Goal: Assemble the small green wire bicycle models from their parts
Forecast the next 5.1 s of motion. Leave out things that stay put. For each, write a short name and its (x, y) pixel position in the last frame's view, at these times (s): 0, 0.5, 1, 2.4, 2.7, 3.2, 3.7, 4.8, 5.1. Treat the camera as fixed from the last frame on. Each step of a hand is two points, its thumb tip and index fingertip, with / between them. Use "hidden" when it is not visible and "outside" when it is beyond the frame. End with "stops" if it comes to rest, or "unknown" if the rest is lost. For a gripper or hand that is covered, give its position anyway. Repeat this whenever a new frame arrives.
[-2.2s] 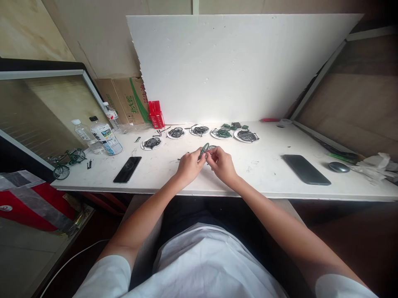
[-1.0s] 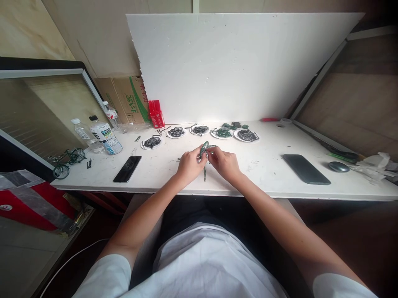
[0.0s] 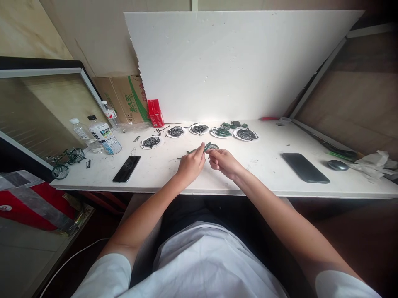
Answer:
left hand: (203, 155)/(205, 143) (204, 154)/(204, 144) (203, 154)/(206, 150) (204, 154)/(205, 145) (204, 154)/(206, 144) (204, 155)/(204, 144) (204, 154)/(204, 144) (178, 143)/(174, 152) (140, 162)/(135, 159)
right hand: (205, 148)/(214, 158) (208, 152)/(207, 152) (207, 153)/(207, 153) (208, 154)/(208, 155) (207, 153)/(208, 153) (206, 154)/(208, 155) (205, 152)/(208, 156) (209, 148)/(212, 151) (207, 148)/(210, 153)

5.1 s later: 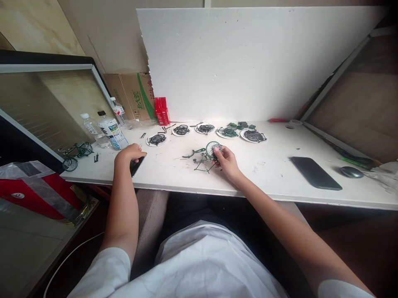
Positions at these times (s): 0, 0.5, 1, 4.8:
left hand: (146, 158)/(141, 155) (147, 165)/(142, 159) (138, 150)/(133, 152) (136, 169)/(129, 164)
right hand: (214, 147)/(216, 152) (213, 148)/(216, 154) (212, 149)/(215, 154) (208, 153)/(213, 157)

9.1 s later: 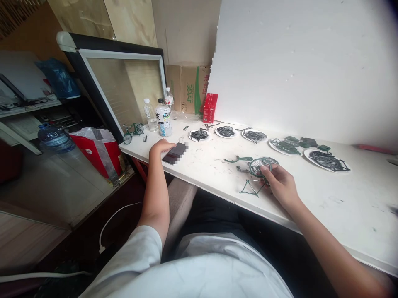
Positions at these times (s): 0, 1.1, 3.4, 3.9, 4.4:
partly assembled green wire bicycle model: (256, 172) (256, 172) (248, 157) (250, 159) (253, 162)

